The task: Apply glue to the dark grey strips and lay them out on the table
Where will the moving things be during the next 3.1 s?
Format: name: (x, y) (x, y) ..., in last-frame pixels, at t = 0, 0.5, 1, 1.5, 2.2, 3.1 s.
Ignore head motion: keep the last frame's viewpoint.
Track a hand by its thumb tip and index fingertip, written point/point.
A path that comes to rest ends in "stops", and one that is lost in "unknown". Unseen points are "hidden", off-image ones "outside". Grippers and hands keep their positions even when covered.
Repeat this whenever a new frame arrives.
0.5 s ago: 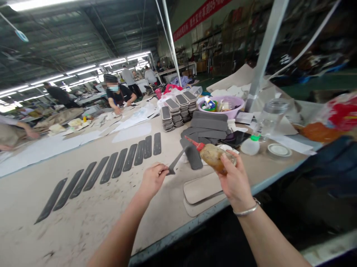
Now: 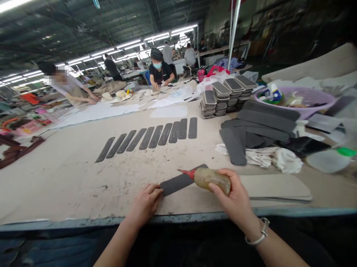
glue bottle with red nozzle: (208, 179) (177, 195) (195, 185) (219, 176) (180, 194) (224, 182)
dark grey strip: (182, 181) (176, 179) (177, 180) (179, 180) (173, 181) (180, 180)
left hand: (160, 194)/(164, 190) (162, 197)/(166, 196) stops
right hand: (212, 184)/(219, 173) (183, 201)/(181, 192) (199, 190)/(199, 182) (220, 178)/(224, 170) (184, 199)/(185, 189) (226, 183)/(229, 175)

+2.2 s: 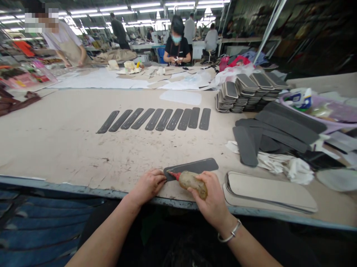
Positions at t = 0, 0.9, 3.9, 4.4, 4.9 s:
glue bottle with red nozzle: (190, 182) (240, 179) hidden hidden (270, 161)
dark grey strip: (191, 168) (183, 170) (93, 132) hidden hidden
left hand: (165, 181)/(168, 182) (166, 180)/(167, 181) (83, 140)/(81, 142) unknown
right hand: (194, 188)/(197, 178) (242, 181)/(247, 174) unknown

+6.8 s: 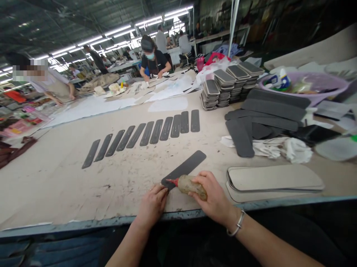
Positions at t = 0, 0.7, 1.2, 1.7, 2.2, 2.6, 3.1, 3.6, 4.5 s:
glue bottle with red nozzle: (189, 186) (205, 172) (215, 162) (186, 187) (210, 177) (207, 175) (214, 165) (213, 165) (221, 166)
right hand: (193, 192)/(193, 182) (208, 176)/(210, 168) (217, 167)/(220, 159) (190, 192)/(190, 183) (213, 181)/(214, 173) (214, 177)/(215, 169) (218, 168)/(220, 160) (216, 167)/(220, 160) (221, 167)/(225, 160)

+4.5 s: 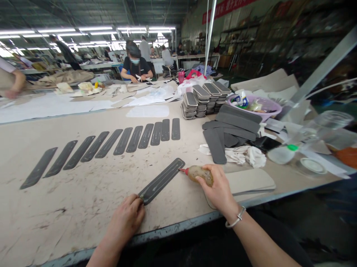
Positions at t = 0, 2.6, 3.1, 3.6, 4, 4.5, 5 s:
glue bottle with red nozzle: (199, 175) hidden (191, 174) (234, 157) (264, 152) (261, 154) (260, 155)
dark grey strip: (161, 181) (17, 173) (20, 175) stops
dark grey strip: hidden hidden hidden (225, 136) (232, 143) (232, 145) (230, 146)
left hand: (141, 205)/(142, 207) (9, 197)/(4, 201) unknown

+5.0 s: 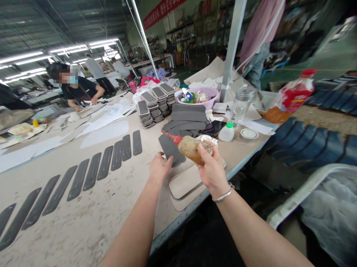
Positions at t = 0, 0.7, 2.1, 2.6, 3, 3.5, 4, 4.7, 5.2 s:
glue bottle with red nozzle: (191, 149) (189, 150) (130, 219) (118, 240) (127, 213) (139, 183) (143, 179) (146, 180) (145, 187)
dark grey strip: (170, 149) (164, 146) (93, 225) (78, 236) (89, 227) (94, 223) stops
left hand: (171, 158)/(165, 155) (163, 153)/(163, 153) (106, 251)/(113, 245) (107, 258)/(113, 251) (109, 255)/(113, 247) (108, 254)/(114, 246) (108, 251)/(114, 245) (109, 251)/(114, 247) (108, 251)/(112, 247)
right hand: (201, 147)/(205, 143) (198, 147)/(203, 144) (134, 222)/(135, 207) (124, 243)/(119, 232) (132, 215)/(129, 207) (141, 186)/(141, 179) (144, 180)/(144, 173) (148, 180)/(149, 173) (146, 188)/(147, 180)

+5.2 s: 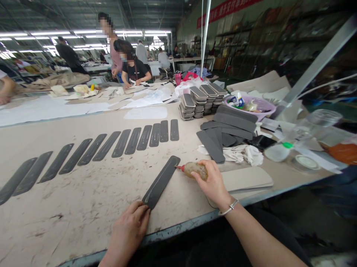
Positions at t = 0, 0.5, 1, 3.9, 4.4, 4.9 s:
glue bottle with red nozzle: (194, 171) (185, 188) (173, 203) hidden (185, 174) (251, 153)
dark grey strip: (161, 182) (161, 182) (161, 179) outside hidden hidden
left hand: (148, 211)/(149, 210) (148, 211)/(149, 211) (147, 211)/(149, 211) outside unknown
right hand: (195, 172)/(198, 165) (187, 191)/(188, 182) (178, 208)/(177, 197) unknown

